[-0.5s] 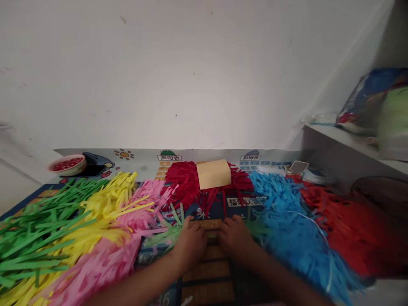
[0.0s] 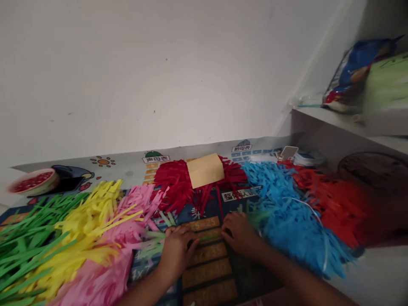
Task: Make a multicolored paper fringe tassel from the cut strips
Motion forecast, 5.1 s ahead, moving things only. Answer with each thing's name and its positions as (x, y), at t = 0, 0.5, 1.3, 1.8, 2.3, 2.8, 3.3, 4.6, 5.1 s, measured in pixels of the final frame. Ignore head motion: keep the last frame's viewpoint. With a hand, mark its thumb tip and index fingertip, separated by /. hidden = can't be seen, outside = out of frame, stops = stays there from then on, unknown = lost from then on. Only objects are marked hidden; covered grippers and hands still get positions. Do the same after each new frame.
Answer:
green fringed paper sheet: (210, 236) (212, 228) (213, 281) (206, 266) (197, 267) (207, 278) (208, 288) (222, 294) (217, 298)
long white string: (317, 218) (317, 218) (317, 218) (317, 218) (317, 218) (317, 218) (317, 218) (317, 218) (301, 200)
left hand: (196, 238)/(197, 241) (208, 237)/(208, 240) (207, 267)/(211, 268) (195, 254)/(199, 256) (190, 247)/(195, 258) (201, 250)/(206, 255) (201, 257)/(206, 261) (216, 275)/(217, 277) unknown
right hand: (222, 230)/(224, 231) (217, 234)/(219, 237) (211, 260)/(213, 259) (231, 218)/(230, 221) (254, 201)/(250, 200) (248, 203)/(246, 204) (209, 256)/(209, 255) (220, 276)/(220, 284) (298, 196)/(296, 197)

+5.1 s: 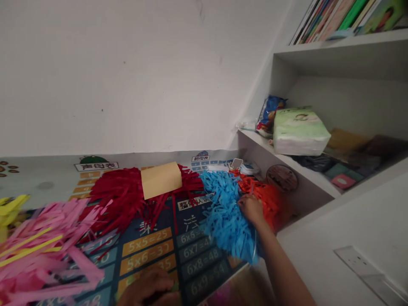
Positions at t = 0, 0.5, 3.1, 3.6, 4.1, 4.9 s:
orange fringed paper sheet: (268, 201) (268, 201) (268, 201) (262, 203) (213, 187) (117, 281)
long white string: (242, 204) (192, 263) (212, 228) stops
right hand: (241, 201)/(240, 202) (203, 253)/(202, 261) (274, 160)/(271, 161) (265, 179)/(267, 178) (216, 173)/(217, 173) unknown

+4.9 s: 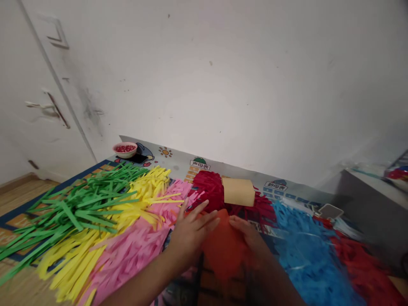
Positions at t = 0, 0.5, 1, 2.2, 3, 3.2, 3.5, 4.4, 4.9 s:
orange fringed paper sheet: (223, 245) (187, 228) (232, 264) (225, 259) (228, 258) stops
left hand: (203, 233)/(220, 220) (163, 230)/(181, 207) (212, 270)/(224, 257) (214, 247)/(209, 253) (220, 274)/(219, 263) (214, 262)/(215, 261) (218, 261)/(221, 258) (218, 250)/(221, 254) (216, 250)/(219, 258)

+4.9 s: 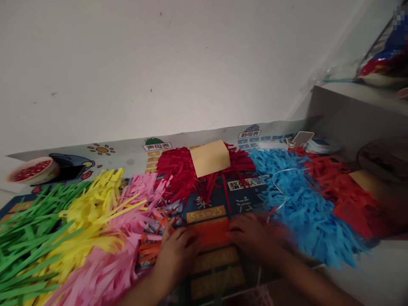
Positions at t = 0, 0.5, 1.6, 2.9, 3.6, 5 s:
orange fringed paper sheet: (212, 234) (213, 228) (211, 227) (211, 222) (213, 221) (222, 276)
left hand: (196, 240)/(202, 244) (196, 226)/(194, 234) (196, 232)/(200, 236) unknown
right hand: (231, 235)/(228, 237) (228, 219)/(232, 226) (226, 226)/(226, 229) (219, 223)/(220, 223) (219, 223)/(221, 225) (219, 255)/(224, 262)

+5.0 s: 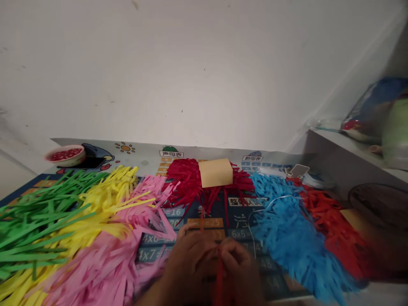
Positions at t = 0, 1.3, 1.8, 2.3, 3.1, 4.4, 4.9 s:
orange fringed paper sheet: (219, 270) (202, 252) (202, 259) (203, 264) (207, 280) (208, 272) (214, 287)
left hand: (212, 249)/(218, 251) (203, 238)/(201, 246) (205, 242)/(203, 253) (208, 243)/(211, 246) (208, 252)/(212, 258) (212, 261)/(214, 258) (213, 262)/(216, 266)
right hand: (219, 252)/(222, 262) (254, 196)/(257, 197) (257, 200)/(260, 202) (251, 213)/(246, 212) (217, 253)/(217, 256) (218, 256)/(217, 262) (221, 259)/(219, 265)

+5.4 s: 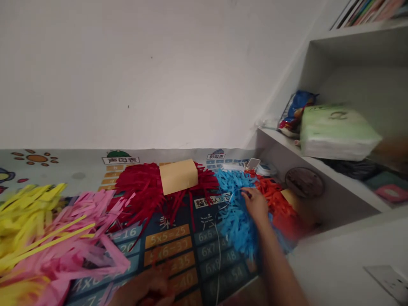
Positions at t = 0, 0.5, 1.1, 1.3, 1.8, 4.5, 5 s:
orange fringed paper sheet: (170, 305) (167, 290) outside outside outside hidden hidden
long white string: (218, 236) (216, 237) (209, 228) stops
short white tie: hidden (210, 220) (195, 264) (186, 289) (170, 274) hidden hidden
blue fringed paper sheet: (244, 225) (244, 225) (244, 225) (244, 225) (244, 225) (259, 227) (263, 216)
right hand: (240, 194)/(237, 193) (224, 228)/(212, 217) (208, 232)/(208, 226) (206, 244)/(207, 249) (181, 277)/(180, 285) (248, 200)/(249, 200) (268, 173)/(272, 172)

